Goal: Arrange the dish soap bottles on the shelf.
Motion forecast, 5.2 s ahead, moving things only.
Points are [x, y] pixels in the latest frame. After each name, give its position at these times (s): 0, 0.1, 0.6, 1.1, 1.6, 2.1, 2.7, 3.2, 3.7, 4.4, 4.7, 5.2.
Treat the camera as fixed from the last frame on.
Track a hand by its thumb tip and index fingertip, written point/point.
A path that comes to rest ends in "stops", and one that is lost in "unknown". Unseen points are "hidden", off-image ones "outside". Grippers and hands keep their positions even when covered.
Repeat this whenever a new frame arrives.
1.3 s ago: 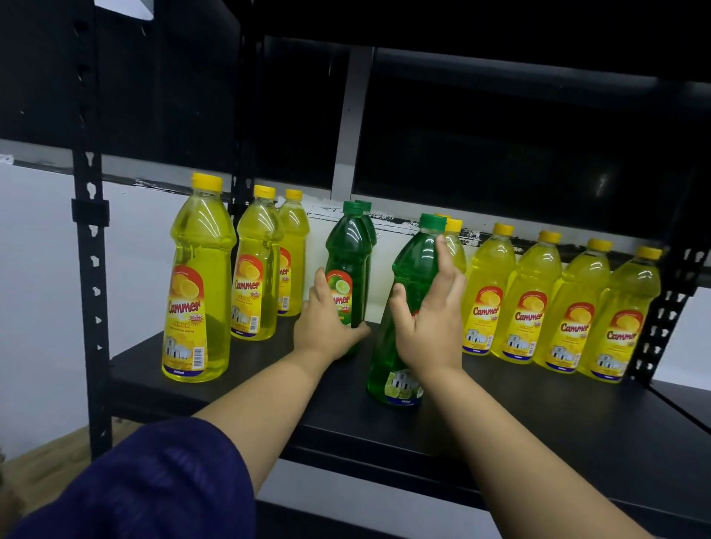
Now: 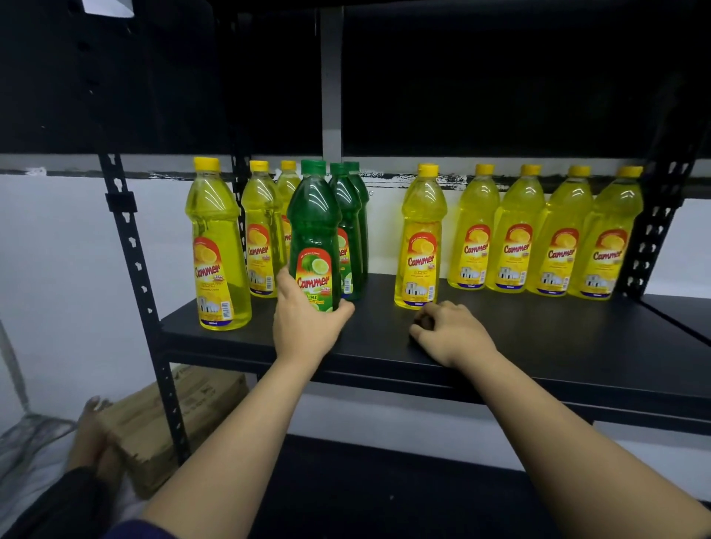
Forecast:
yellow dish soap bottle: [517, 231] [517, 231] [517, 231] [517, 231] [517, 231] [517, 231] [515, 234] [526, 245] [453, 264] [423, 258] stops
yellow dish soap bottle: [562, 233] [562, 233] [562, 233] [562, 233] [562, 233] [562, 233] [564, 235] [588, 251] [542, 266] [540, 264] [554, 264] [595, 264]
left hand: [348, 300]/[292, 268] [349, 301]/[290, 272] [345, 303]/[288, 280] [400, 351]/[381, 351] [515, 298]/[495, 274] [551, 215]/[527, 184] [556, 194]/[527, 160] [566, 206]/[540, 164] [495, 238]/[446, 172] [453, 286]/[411, 261] [493, 317]/[482, 288] [510, 269]/[475, 243]
right hand: [411, 324]/[416, 317] [411, 324]/[417, 317] [411, 322]/[417, 317] [442, 342]/[445, 338] [549, 295]/[555, 284] [573, 214]/[595, 183] [553, 212]/[586, 161] [583, 221]/[629, 163] [515, 245]/[574, 187] [514, 250]/[577, 199] [530, 254]/[595, 203] [569, 263]/[643, 206]

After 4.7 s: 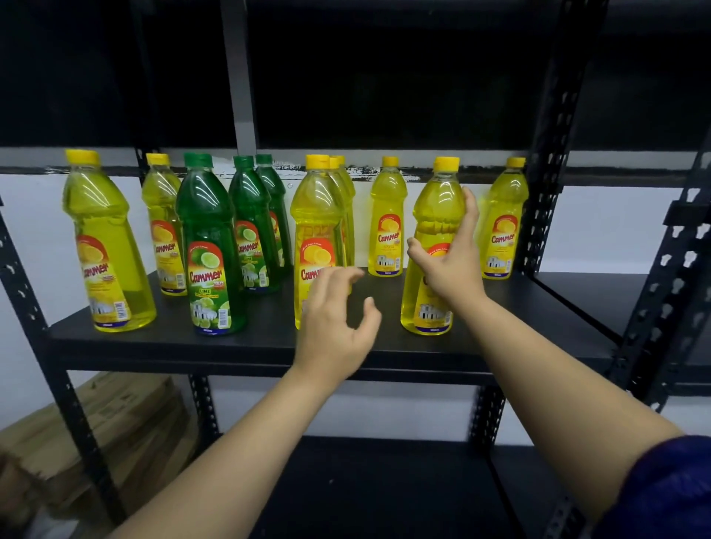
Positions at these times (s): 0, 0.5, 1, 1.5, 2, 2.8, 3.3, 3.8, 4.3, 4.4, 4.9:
yellow dish soap bottle: [388, 218] [388, 218] [398, 211] [418, 215] [405, 214] stops
yellow dish soap bottle: [435, 248] [471, 247] [485, 234] [486, 234] [433, 230] [422, 231] [420, 229] stops
yellow dish soap bottle: [503, 220] [503, 220] [503, 220] [503, 220] [503, 220] [503, 220] [503, 223] [502, 230] [464, 259] [439, 262] [422, 260]
left hand: [371, 299]/[361, 273] [411, 254]/[380, 231] [416, 240]/[378, 229] [434, 246]/[394, 233] [440, 282]/[414, 244] [430, 275]/[411, 251] [426, 270]/[398, 225] [447, 268]/[400, 218] [357, 291]/[315, 258] [356, 280]/[286, 240] [352, 290]/[295, 252]
right hand: [413, 239]/[464, 190] [451, 246]/[504, 192] [467, 236]/[517, 190] [464, 238]/[516, 191] [437, 239]/[452, 213] [476, 239]/[521, 202] [476, 241]/[518, 194] [478, 244]/[524, 200] [432, 267]/[490, 212] [412, 268]/[466, 212] [401, 265]/[452, 214]

